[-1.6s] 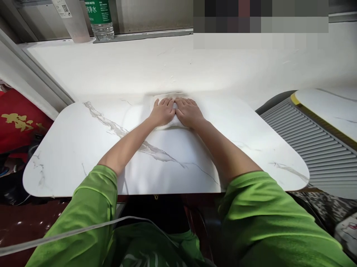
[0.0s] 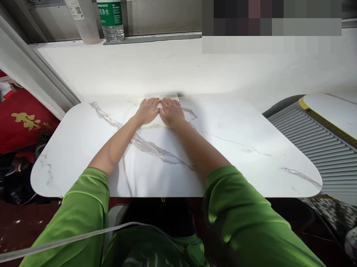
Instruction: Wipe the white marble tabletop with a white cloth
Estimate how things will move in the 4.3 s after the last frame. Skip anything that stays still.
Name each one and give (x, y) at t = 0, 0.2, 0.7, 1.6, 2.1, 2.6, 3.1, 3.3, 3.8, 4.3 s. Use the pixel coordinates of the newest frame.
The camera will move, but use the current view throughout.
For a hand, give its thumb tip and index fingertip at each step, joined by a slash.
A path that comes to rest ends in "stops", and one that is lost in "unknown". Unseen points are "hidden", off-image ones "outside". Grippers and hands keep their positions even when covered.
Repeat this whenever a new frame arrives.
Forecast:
folded white cloth: (161, 111) (160, 118) (149, 167) (141, 110) (136, 124) (124, 169) (121, 122) (122, 114) (108, 135) (69, 167)
left hand: (158, 108)/(161, 102) (158, 117)/(161, 109) (149, 167)/(155, 151) (138, 106)/(141, 100) (134, 121)/(137, 112) (121, 167)/(125, 151) (118, 118)/(123, 111) (118, 110)/(123, 103) (104, 134)/(109, 123) (62, 165)/(72, 149)
right hand: (162, 108)/(160, 101) (161, 117)/(161, 108) (150, 168)/(153, 149) (141, 109)/(140, 101) (138, 123)/(137, 113) (122, 172)/(124, 152) (121, 120)/(121, 112) (120, 111)/(122, 105) (105, 137)/(109, 123) (62, 169)/(71, 148)

